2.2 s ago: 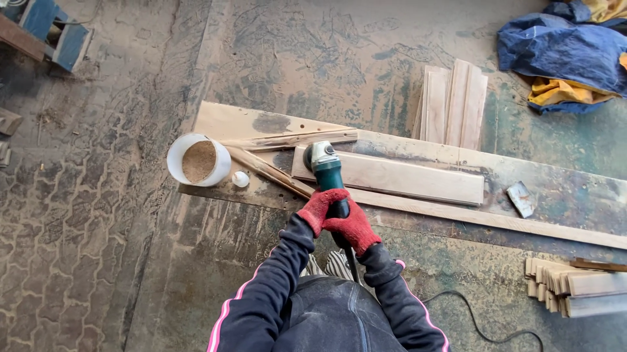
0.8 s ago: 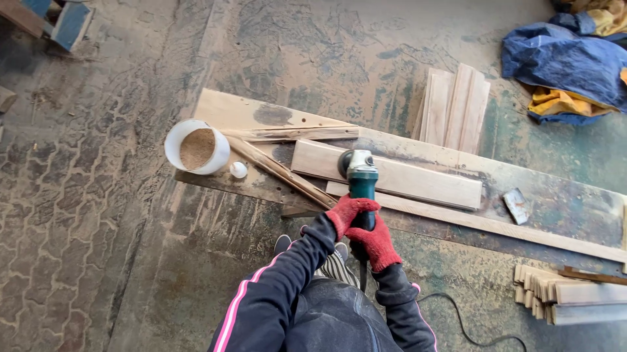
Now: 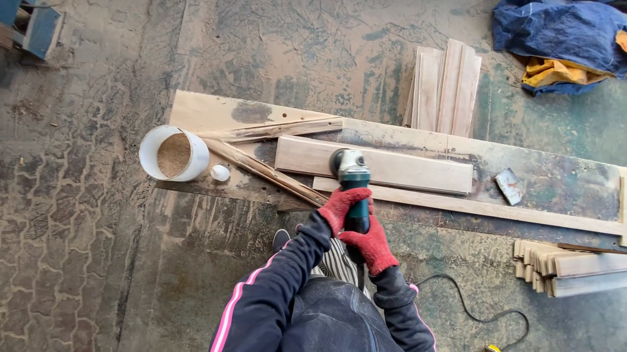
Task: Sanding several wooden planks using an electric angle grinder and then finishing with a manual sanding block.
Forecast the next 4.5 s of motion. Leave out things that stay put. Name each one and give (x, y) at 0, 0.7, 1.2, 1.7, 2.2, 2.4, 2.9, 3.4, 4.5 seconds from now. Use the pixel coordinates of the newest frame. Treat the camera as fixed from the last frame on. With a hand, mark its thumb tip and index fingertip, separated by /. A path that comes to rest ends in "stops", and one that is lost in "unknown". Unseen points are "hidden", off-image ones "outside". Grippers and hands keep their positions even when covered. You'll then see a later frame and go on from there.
teal angle grinder: (355, 191) (373, 190) (347, 186) (324, 185) (325, 185) (345, 185) (310, 184) (371, 185) (317, 193)
left hand: (371, 193)/(365, 190) (388, 194)/(380, 190) (362, 188)/(356, 189) (340, 185)/(334, 185) (340, 184)/(334, 185) (359, 185)/(352, 185) (321, 180)/(319, 184) (385, 186)/(379, 185) (333, 192)/(323, 193)
right hand: (332, 235)/(352, 224) (344, 228)/(363, 220) (322, 226)/(341, 212) (308, 234)/(325, 217) (306, 231)/(325, 212) (327, 230)/(343, 217) (294, 231)/(312, 213) (345, 227)/(363, 216) (298, 243)/(315, 218)

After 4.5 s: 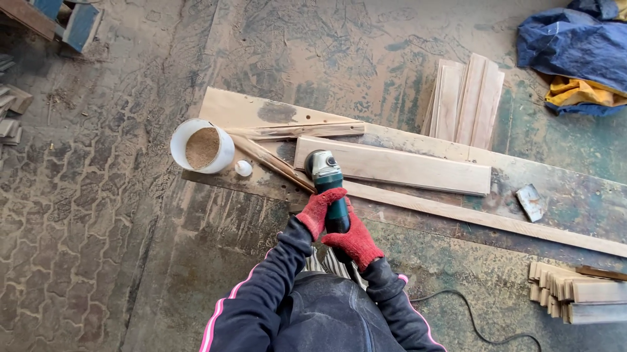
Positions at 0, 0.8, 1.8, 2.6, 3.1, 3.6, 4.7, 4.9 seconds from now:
teal angle grinder: (331, 191) (359, 188) (334, 184) (373, 182) (367, 182) (323, 178) stops
left hand: (347, 191)/(337, 192) (373, 190)/(366, 188) (346, 183)/(337, 185) (391, 183)/(381, 183) (385, 182)/(373, 181) (339, 175)/(331, 178) (348, 170)/(339, 173) (344, 170)/(335, 174)
right hand: (310, 238)/(328, 216) (334, 233)/(352, 218) (318, 227)/(334, 207) (353, 224)/(368, 213) (346, 225)/(361, 213) (311, 230)/(327, 213) (315, 224)/(330, 208) (314, 220)/(327, 205)

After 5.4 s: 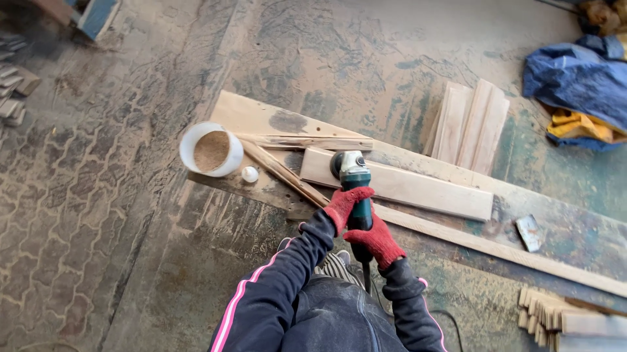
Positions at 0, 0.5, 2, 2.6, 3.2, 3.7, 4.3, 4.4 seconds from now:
teal angle grinder: (357, 191) (404, 207) (329, 199) (356, 200) (386, 205) (353, 197) (333, 191) (352, 192)
left hand: (373, 192)/(364, 191) (420, 212)/(407, 207) (352, 199)/(340, 200) (377, 203)/(365, 200) (401, 209)/(389, 206) (369, 200)/(358, 198) (352, 190)/(340, 191) (365, 194)/(357, 193)
right hand: (338, 236)/(354, 224) (375, 241)/(390, 236) (310, 244)/(326, 227) (331, 243)/(348, 231) (359, 246)/(376, 238) (331, 241)/(347, 229) (315, 236)/(330, 221) (330, 237)/(344, 223)

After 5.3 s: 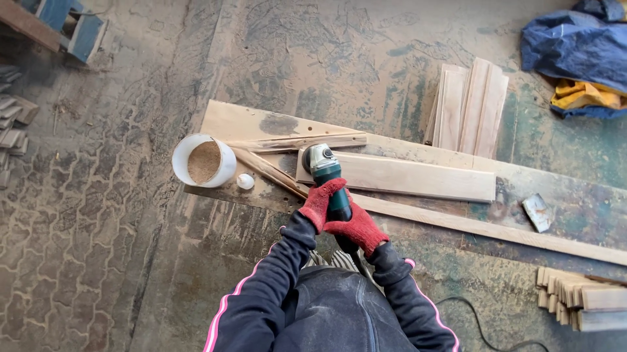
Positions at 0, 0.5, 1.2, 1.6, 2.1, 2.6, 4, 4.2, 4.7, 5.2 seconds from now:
teal angle grinder: (330, 183) (392, 189) (329, 180) (340, 178) (363, 186) (370, 194) (446, 233) (478, 247) (504, 244) (589, 253)
pale wooden plank: (397, 176) (397, 176) (397, 176) (397, 176) (397, 176) (397, 176) (397, 176) (397, 176) (397, 176) (404, 189)
left hand: (347, 181)/(337, 183) (408, 190)/(398, 187) (345, 176)/(334, 177) (356, 177)/(345, 177) (378, 187)/(369, 185) (385, 194)/(376, 191) (516, 261)/(515, 241) (558, 281)/(550, 265) (563, 266)/(554, 261) (414, 193)/(395, 173)
right hand: (315, 228)/(331, 213) (367, 226)/(383, 222) (315, 220)/(329, 205) (324, 220)/(339, 208) (342, 225)/(358, 216) (343, 230)/(359, 220) (442, 274)/(453, 243) (484, 279)/(493, 260) (531, 283)/(527, 260) (611, 266)/outside

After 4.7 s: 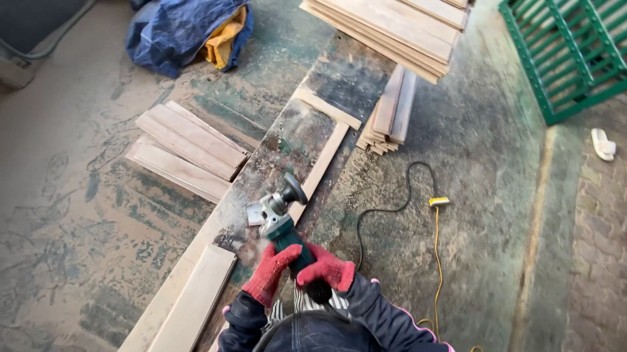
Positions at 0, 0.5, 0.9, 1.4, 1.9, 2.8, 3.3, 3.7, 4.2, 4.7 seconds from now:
teal angle grinder: (287, 239) (341, 139) (329, 129) (338, 129) stops
pale wooden plank: (186, 315) (188, 325) outside (143, 328) (225, 236) (233, 233) (232, 228) (233, 226) (233, 215) (235, 212)
small grey-white sanding block: (257, 213) (257, 213) (257, 213) (245, 202) (265, 168) (250, 187) (241, 197) (280, 144) (286, 140) (300, 148)
left hand: (295, 251)/(297, 238) (196, 314)/(164, 328) (158, 329)/(118, 344) (182, 296)/(128, 305) (240, 217)/(214, 215) (181, 259)/(161, 260) (179, 255)/(158, 255) (183, 251)/(156, 255) (218, 242)/(180, 231) (218, 236)/(185, 226)
right hand: (303, 280)/(290, 258) (342, 151)/(349, 133) (316, 142)/(329, 120) (245, 210)/(235, 204) (264, 178)/(256, 169) (236, 254)/(238, 224) (230, 225)/(230, 197) (267, 164)/(274, 141) (279, 154)/(281, 135) (295, 157)/(293, 146)

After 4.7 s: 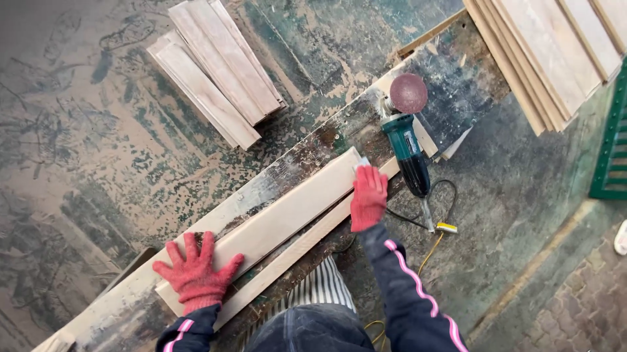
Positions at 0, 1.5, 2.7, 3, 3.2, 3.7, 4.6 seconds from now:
pale wooden plank: (266, 226) (276, 225) (276, 225) (277, 223) (275, 225) (270, 225) (269, 261)
small grey-white sanding block: (362, 165) (263, 249) (319, 190) (333, 159) (321, 163) (353, 152) (220, 276)
left hand: (243, 258)/(208, 233) (237, 246)/(212, 231) (236, 245)/(212, 229) (222, 246)/(199, 232) (221, 246)/(198, 230) (215, 245)/(192, 229) (211, 329)/(178, 309)
right hand: (355, 180)/(359, 166) (264, 274)/(261, 249) (307, 220)/(316, 198) (321, 187)/(330, 165) (305, 199)/(314, 176) (327, 173)/(343, 154) (212, 325)/(203, 296)

